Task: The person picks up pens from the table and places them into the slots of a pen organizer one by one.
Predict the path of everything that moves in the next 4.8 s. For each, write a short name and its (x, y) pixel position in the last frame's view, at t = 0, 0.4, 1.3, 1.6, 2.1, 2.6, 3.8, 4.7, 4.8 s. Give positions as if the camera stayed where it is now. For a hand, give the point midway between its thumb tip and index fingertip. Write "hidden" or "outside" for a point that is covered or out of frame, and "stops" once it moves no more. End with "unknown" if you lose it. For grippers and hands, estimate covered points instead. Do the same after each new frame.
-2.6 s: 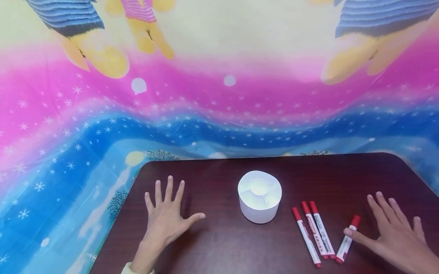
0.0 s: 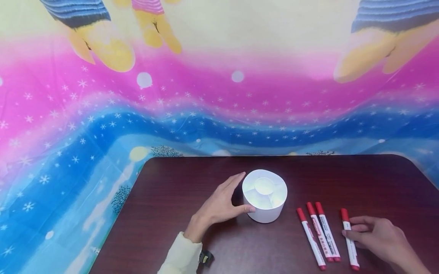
white marker with red cap: (350, 240) (351, 240) (348, 234) (340, 226) (316, 203) (302, 189) (296, 169) (289, 173) (289, 173)
right hand: (350, 231) (350, 230) (347, 223) (340, 213) (317, 191) (303, 178) (302, 162) (294, 167) (294, 167)

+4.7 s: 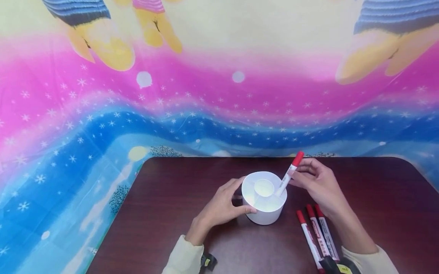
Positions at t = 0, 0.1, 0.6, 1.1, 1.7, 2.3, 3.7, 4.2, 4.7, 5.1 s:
white marker with red cap: (289, 174) (289, 175) (286, 176) (284, 177) (275, 179) (260, 171) (250, 173) stops
white marker with red cap: (327, 232) (327, 232) (327, 232) (327, 232) (327, 232) (327, 232) (327, 232) (328, 234) (329, 234) (329, 220)
right hand: (294, 169) (294, 169) (290, 169) (287, 171) (289, 172) (316, 178) (330, 213) (325, 219) (325, 220) (328, 206)

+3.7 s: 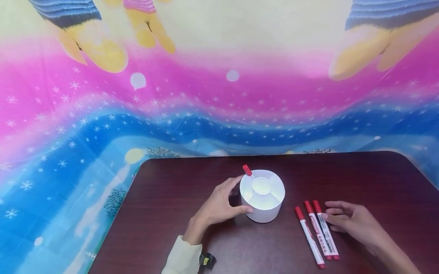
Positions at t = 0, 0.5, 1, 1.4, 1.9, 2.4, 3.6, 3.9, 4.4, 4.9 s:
white marker with red cap: (326, 230) (326, 230) (326, 229) (326, 216) (311, 200) (296, 183) (291, 172) (291, 170) (288, 172) (287, 173)
right hand: (328, 209) (322, 215) (323, 216) (325, 202) (311, 186) (297, 168) (296, 162) (297, 161) (295, 161) (292, 163)

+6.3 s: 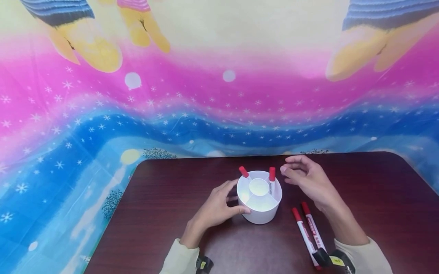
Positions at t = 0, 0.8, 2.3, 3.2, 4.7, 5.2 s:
white marker with red cap: (244, 173) (240, 189) (244, 198) stops
white marker with red cap: (272, 182) (255, 171) (246, 174) stops
white marker with red cap and red lettering: (313, 230) (313, 230) (313, 230) (317, 232) (296, 175) (290, 170)
right hand: (286, 165) (301, 169) (319, 207) (312, 218) (303, 164) (296, 162)

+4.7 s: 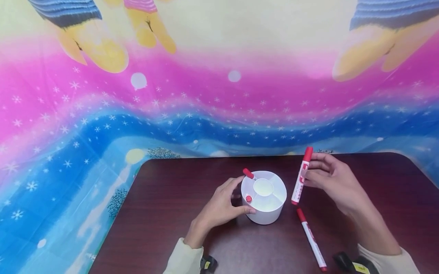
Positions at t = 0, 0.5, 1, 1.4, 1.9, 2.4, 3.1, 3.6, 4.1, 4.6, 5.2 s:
white marker with red cap: (249, 199) (249, 199) (249, 199) (249, 199) (249, 199) (249, 199) (249, 199) (249, 199) (252, 202) (272, 206) (276, 204)
white marker with red cap: (250, 175) (250, 175) (250, 175) (250, 175) (250, 175) (250, 175) (250, 175) (250, 175) (248, 177) (247, 194) (248, 198)
white marker with red cap and red lettering: (302, 176) (295, 170) (292, 171) (290, 173) (288, 174) (287, 175) (285, 176) (278, 181) (274, 177) (254, 171) (250, 173)
right hand: (308, 164) (301, 162) (299, 163) (296, 164) (293, 164) (290, 166) (289, 168) (287, 168) (297, 164) (312, 175) (314, 191)

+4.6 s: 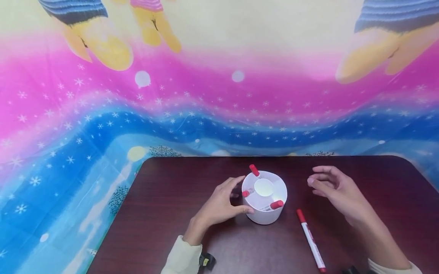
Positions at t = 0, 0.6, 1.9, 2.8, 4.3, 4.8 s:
white marker with red cap: (311, 241) (311, 241) (311, 241) (312, 238) (301, 170) (295, 172)
right hand: (313, 176) (314, 192) (308, 224) (306, 223) (306, 159) (301, 163)

